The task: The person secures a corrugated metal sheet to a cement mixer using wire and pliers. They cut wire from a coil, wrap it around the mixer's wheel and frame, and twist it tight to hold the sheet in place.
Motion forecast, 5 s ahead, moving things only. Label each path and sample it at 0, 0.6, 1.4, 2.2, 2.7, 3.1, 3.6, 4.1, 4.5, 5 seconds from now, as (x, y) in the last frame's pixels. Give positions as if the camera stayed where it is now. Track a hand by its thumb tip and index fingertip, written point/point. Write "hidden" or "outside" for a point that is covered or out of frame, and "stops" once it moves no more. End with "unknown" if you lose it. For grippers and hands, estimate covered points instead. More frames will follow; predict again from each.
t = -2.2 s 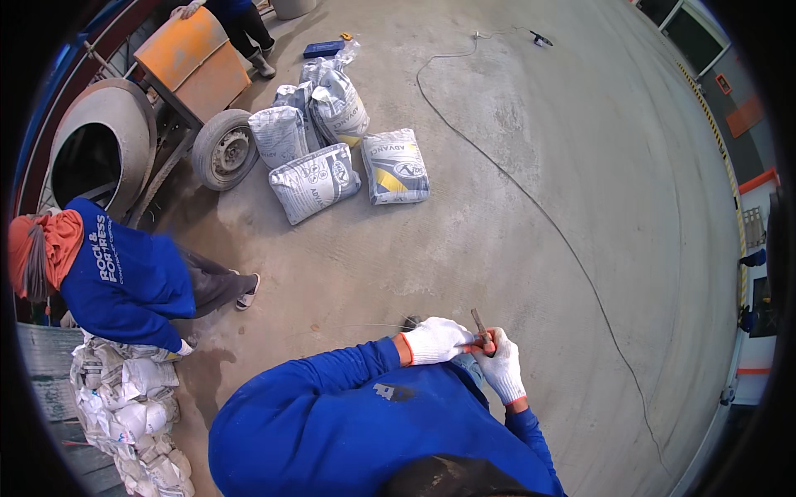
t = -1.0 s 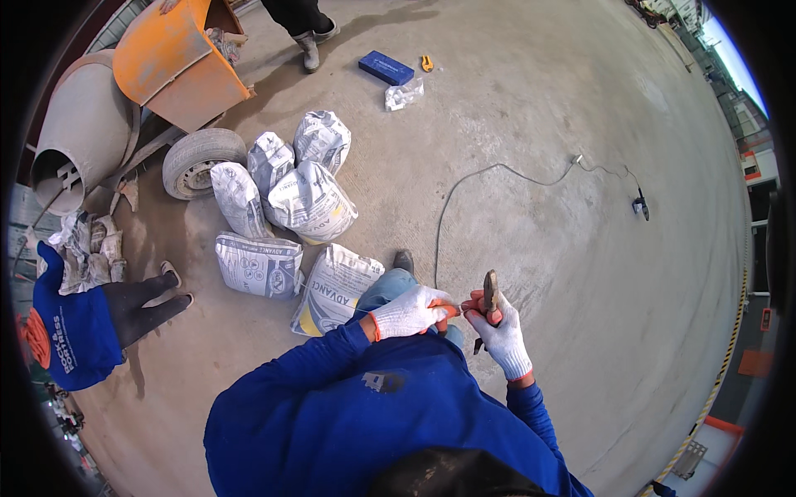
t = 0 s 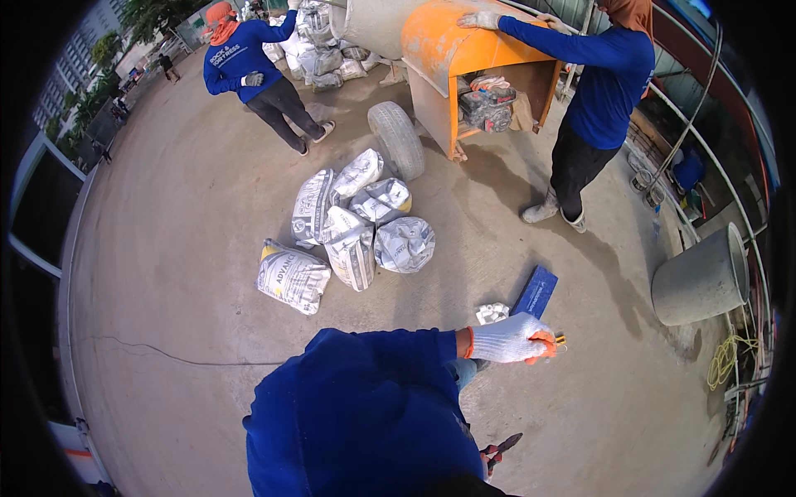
red and black pliers: (496, 454) (667, 341) (704, 292) (685, 182) (680, 160) (668, 148) (644, 111) (634, 102) (630, 94) (627, 91)
left hand: (550, 352)/(545, 357) (670, 326)/(666, 335) (716, 282)/(712, 291) (691, 166)/(692, 173) (686, 149)/(685, 159) (672, 134)/(673, 142) (643, 100)/(646, 108) (634, 91)/(636, 99) (631, 85)/(633, 92) (627, 80)/(629, 87)
right hand: (484, 449)/(495, 440) (653, 352)/(671, 326) (701, 304)/(701, 292) (691, 194)/(683, 186) (686, 167)/(687, 163) (672, 155)/(673, 150) (649, 118)/(650, 113) (640, 108)/(639, 103) (636, 99)/(635, 95) (632, 97)/(632, 91)

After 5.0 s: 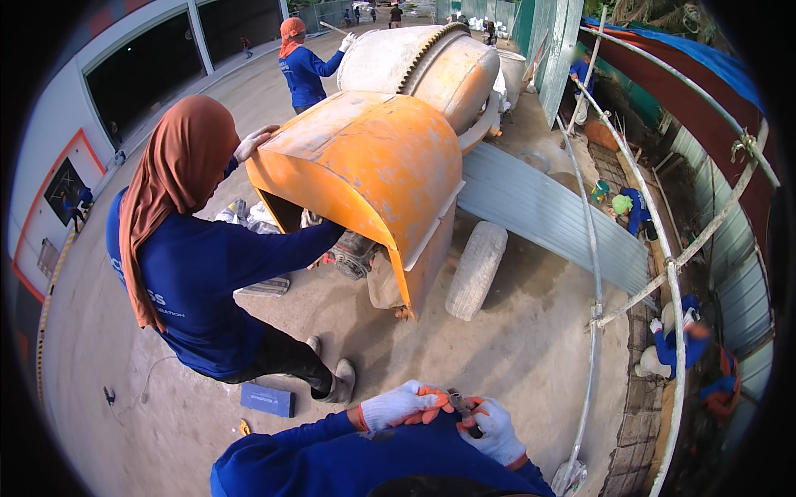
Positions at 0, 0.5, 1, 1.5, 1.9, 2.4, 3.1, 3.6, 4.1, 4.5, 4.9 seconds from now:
red and black pliers: (465, 411) (459, 407) (461, 403) (465, 401) (481, 362) (480, 363) (485, 368) (474, 371) (468, 370) (534, 341) (561, 318)
length of thin tie wire: hidden hidden hidden hidden (477, 355) (475, 369) (473, 368) (457, 360) (446, 356) (505, 323) (539, 297)
left hand: (446, 398)/(451, 411) (438, 391)/(447, 404) (441, 388)/(447, 400) (448, 386)/(453, 395) (463, 365)/(462, 364) (460, 380)/(470, 366) (455, 374)/(465, 367) (450, 365)/(453, 362) (446, 357)/(451, 350) (489, 333)/(497, 321) (519, 314)/(523, 303)
right hand: (458, 428)/(471, 425) (453, 423)/(462, 395) (454, 419)/(463, 396) (457, 414)/(467, 395) (473, 372)/(479, 339) (474, 371)/(480, 328) (478, 364)/(479, 348) (466, 372)/(470, 362) (460, 376)/(464, 371) (518, 354)/(522, 348) (549, 328)/(550, 324)

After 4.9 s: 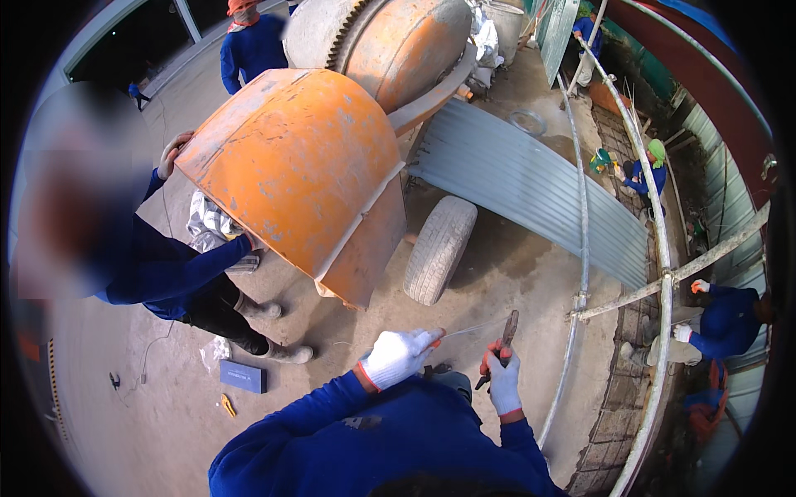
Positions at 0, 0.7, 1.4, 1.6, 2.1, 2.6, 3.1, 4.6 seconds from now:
red and black pliers: (501, 348) (529, 285) (516, 238) (497, 233) (444, 244) (445, 230) (465, 240) (465, 240)
length of thin tie wire: (463, 331) (470, 257) (417, 233) (423, 233) (471, 265) (467, 275) (459, 179) hidden
left hand: (433, 349)/(439, 336) (437, 275)/(442, 264) (413, 238)/(416, 240) (424, 244)/(425, 247) (483, 283)/(483, 286) (479, 290)/(476, 289) (456, 195)/(452, 189) (385, 160)/(380, 158)
right hand: (485, 356)/(489, 351) (520, 277)/(518, 281) (513, 233)/(510, 234) (504, 225)/(503, 223) (455, 236)/(443, 229) (455, 225)/(442, 212) (472, 165)/(466, 165) (400, 153)/(402, 154)

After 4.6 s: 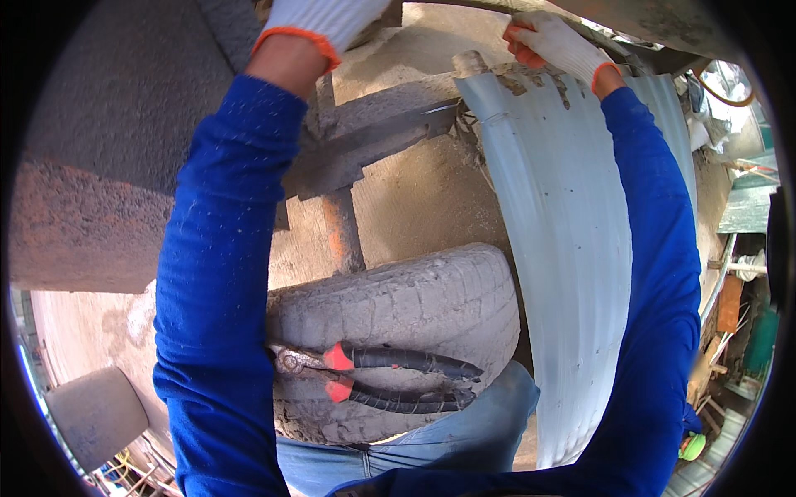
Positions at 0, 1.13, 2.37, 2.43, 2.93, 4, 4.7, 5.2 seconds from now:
left hand: outside (437, 13)/(443, 12) (433, 43)/(436, 42) (431, 48)/(435, 47) (425, 60)/(428, 58) (431, 72)/(426, 65) (453, 63)/(454, 57) (466, 91)/(479, 73)
right hand: (509, 31)/(511, 41) (456, 221)/(467, 180) (499, 60)/(513, 71) (499, 64)/(513, 78) (511, 62)/(515, 73) (441, 90)/(445, 93) (442, 95)/(439, 96) (428, 97)/(429, 99)

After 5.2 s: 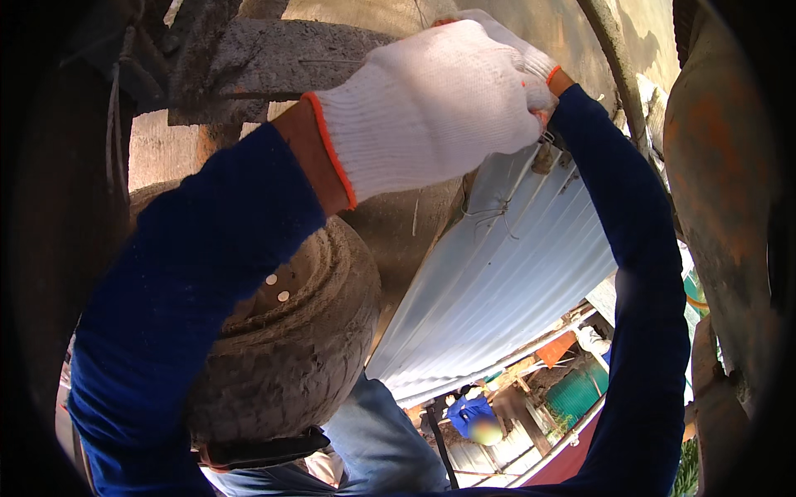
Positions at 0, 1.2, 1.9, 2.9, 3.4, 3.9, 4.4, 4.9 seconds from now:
length of thin tie wire: hidden hidden hidden (517, 101) (525, 95) (534, 88) (543, 82) (519, 0)
left hand: (488, 106)/(525, 98) (483, 54)/(481, 45) (538, 88)/(529, 79) (478, 71)/(473, 55) (477, 39)/(437, 7) (531, 82)/(523, 58) (515, 72)/(571, 19) (478, 44)/(478, 39)
right hand: (432, 45)/(431, 46) (493, 13)/(488, 23) (466, 46)/(459, 54) (543, 80)/(520, 63) (544, 88)/(535, 77) unknown

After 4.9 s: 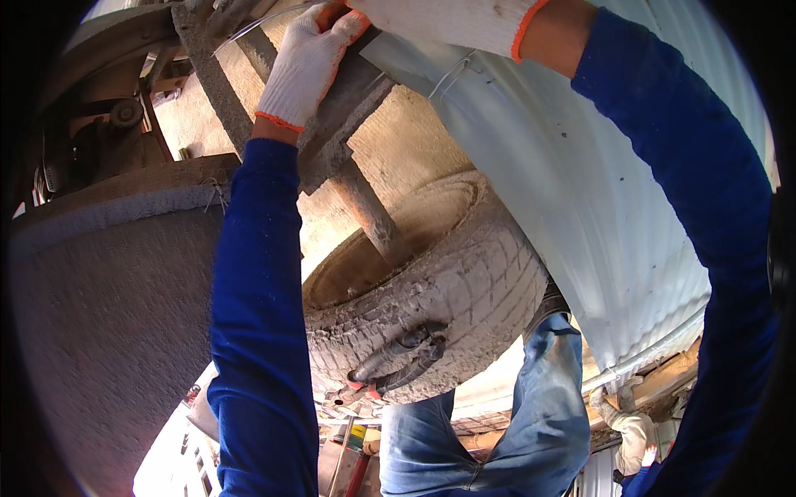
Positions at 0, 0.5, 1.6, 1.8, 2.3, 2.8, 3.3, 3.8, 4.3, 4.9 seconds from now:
length of thin tie wire: (267, 19) (286, 21) outside (282, 4) outside outside (315, 12) outside (378, 8) (389, 30)
left hand: (333, 25)/(340, 15) (315, 13)/(331, 25) (313, 20)/(322, 26) (281, 47)/(285, 47) (248, 41)/(253, 33) (290, 48)/(287, 29) (354, 62)/(364, 32) (375, 19)/(369, 5) (371, 15)/(365, 8) (405, 37)/(420, 40)
right hand: (363, 8)/outside outside outside outside outside (393, 6)/(400, 2) (391, 12)/(371, 8) (398, 9)/outside (412, 13)/(405, 12) (337, 7)/outside

